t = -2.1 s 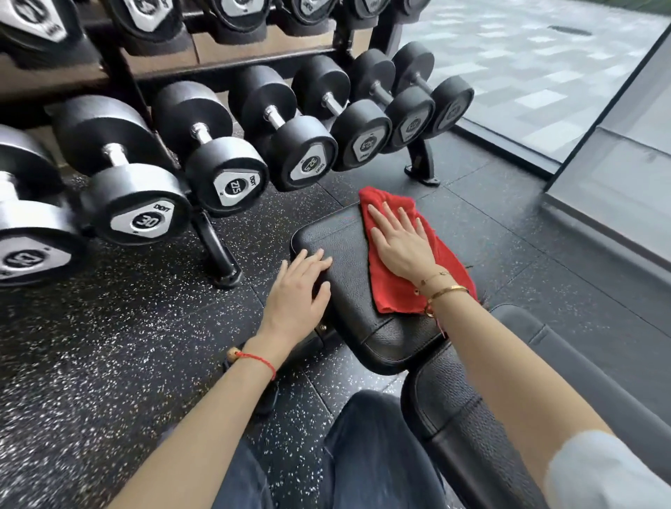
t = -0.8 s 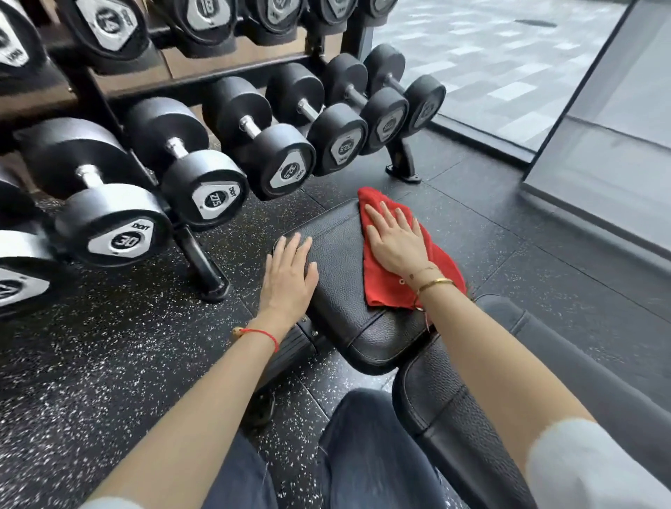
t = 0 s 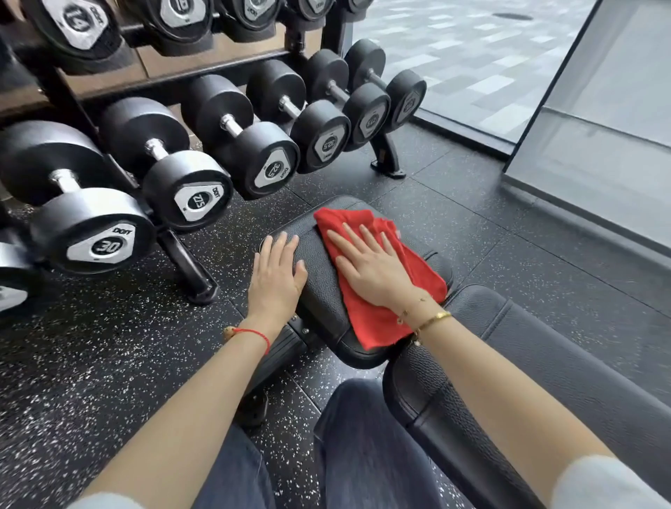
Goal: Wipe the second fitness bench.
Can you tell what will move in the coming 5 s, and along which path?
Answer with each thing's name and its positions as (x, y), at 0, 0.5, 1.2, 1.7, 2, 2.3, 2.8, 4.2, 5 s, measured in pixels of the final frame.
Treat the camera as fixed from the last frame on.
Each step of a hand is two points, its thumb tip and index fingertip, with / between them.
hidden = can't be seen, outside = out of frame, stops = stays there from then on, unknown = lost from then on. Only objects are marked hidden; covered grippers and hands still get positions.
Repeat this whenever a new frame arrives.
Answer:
red towel: (377, 275) (399, 278) (392, 266) (395, 253) (386, 300) (442, 293) (485, 316) (484, 361) (498, 399)
left hand: (299, 260)/(291, 235) (299, 259)/(291, 233) (313, 254)/(307, 234) (313, 255)/(307, 234) (313, 255)/(307, 235) (315, 255)/(307, 235) (344, 267)/(346, 246) (376, 284)/(375, 261) (375, 283)/(373, 260)
right hand: (338, 258)/(331, 230) (363, 261)/(360, 233) (357, 247)/(353, 221) (366, 227)/(363, 205) (354, 296)/(344, 264) (408, 277)/(410, 246) (448, 291)/(460, 261) (436, 343)/(438, 302) (450, 390)/(449, 338)

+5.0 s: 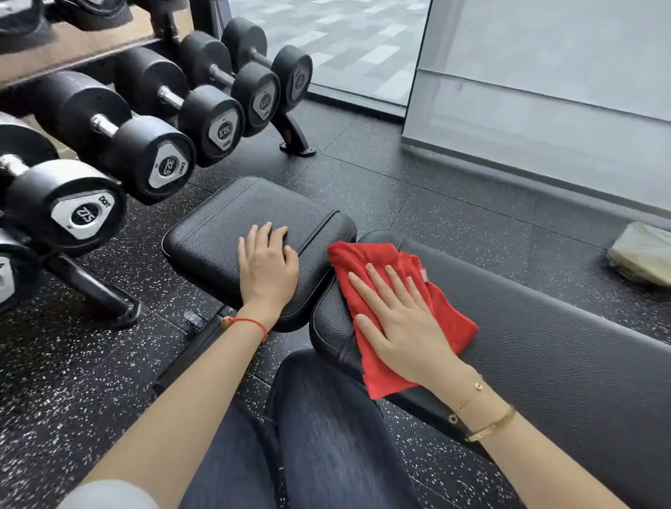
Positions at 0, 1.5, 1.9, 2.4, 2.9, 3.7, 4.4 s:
red towel: (398, 313) (465, 311) (554, 356) (568, 387) (635, 442) outside outside
left hand: (285, 248)/(280, 228) (399, 302)/(404, 279) (401, 305)/(405, 281) (413, 304)/(407, 283) (509, 352)/(501, 324) (521, 365)/(502, 328) (521, 367)/(512, 335)
right hand: (359, 317)/(353, 276) (429, 294)/(441, 260) (509, 331)/(526, 297) (525, 360)/(534, 321) (579, 409)/(590, 364) outside outside

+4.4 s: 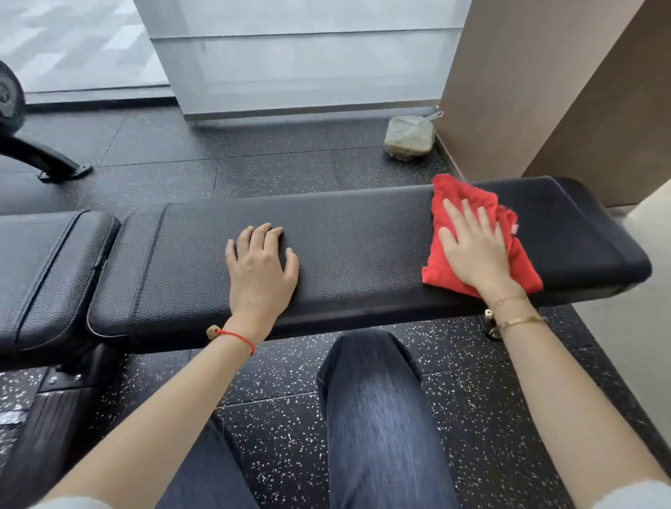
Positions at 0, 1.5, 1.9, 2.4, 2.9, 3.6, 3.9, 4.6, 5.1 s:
red towel: (475, 238) (379, 227) (271, 239) (236, 222) (273, 223) (323, 227) (321, 270) (322, 261) (400, 220)
left hand: (288, 251)/(276, 232) (262, 256)/(262, 241) (171, 269)/(163, 252) (172, 266)/(164, 249) (167, 269)/(161, 258) (171, 269)/(163, 247) (173, 269)/(165, 251) (235, 254)/(228, 234) (237, 255)/(227, 234)
right hand: (444, 229)/(449, 202) (346, 223)/(342, 194) (232, 244)/(223, 212) (199, 223)/(186, 195) (237, 225)/(227, 196) (284, 227)/(285, 195) (284, 272)/(274, 236) (286, 264)/(277, 229) (366, 214)/(370, 185)

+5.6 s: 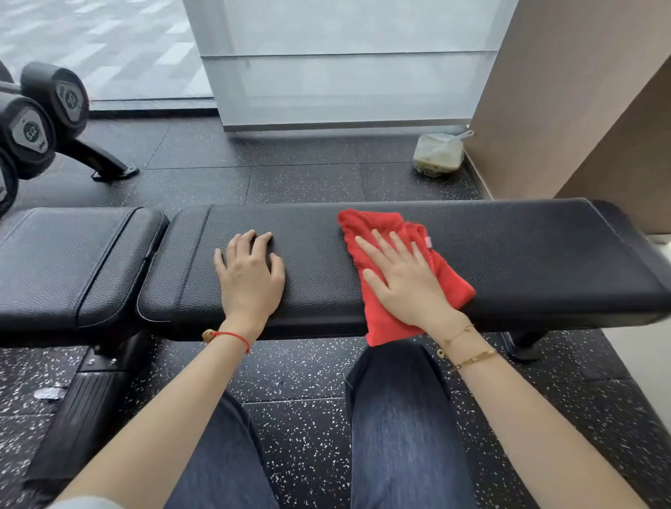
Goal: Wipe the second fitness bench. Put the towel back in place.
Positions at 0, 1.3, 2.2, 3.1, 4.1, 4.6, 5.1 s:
red towel: (401, 273) (348, 258) (299, 154) hidden hidden hidden hidden
left hand: (272, 256)/(263, 236) (272, 255)/(264, 236) (95, 179)/(112, 154) unknown
right hand: (367, 271)/(361, 237) (348, 244)/(360, 233) (296, 118)/(315, 95) unknown

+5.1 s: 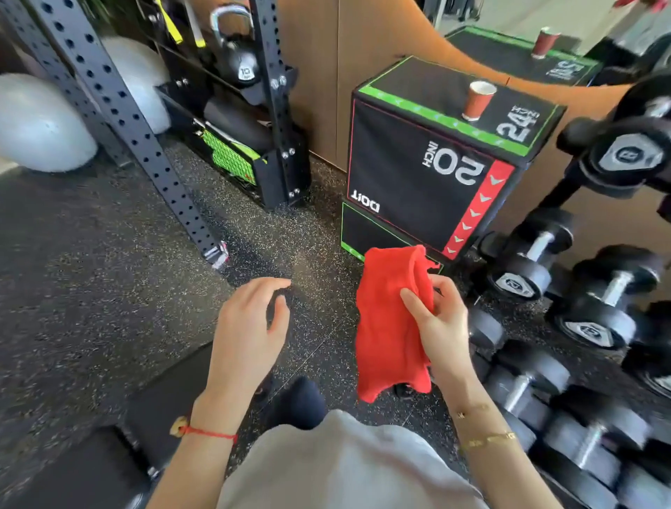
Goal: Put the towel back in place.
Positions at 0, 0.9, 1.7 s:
red towel: (393, 320) (379, 115) (407, 76)
left hand: (279, 300)/(285, 284) (332, 85)/(339, 84) (378, 54)/(383, 51)
right hand: (402, 291)/(414, 287) (391, 98)/(399, 99) (416, 66)/(423, 63)

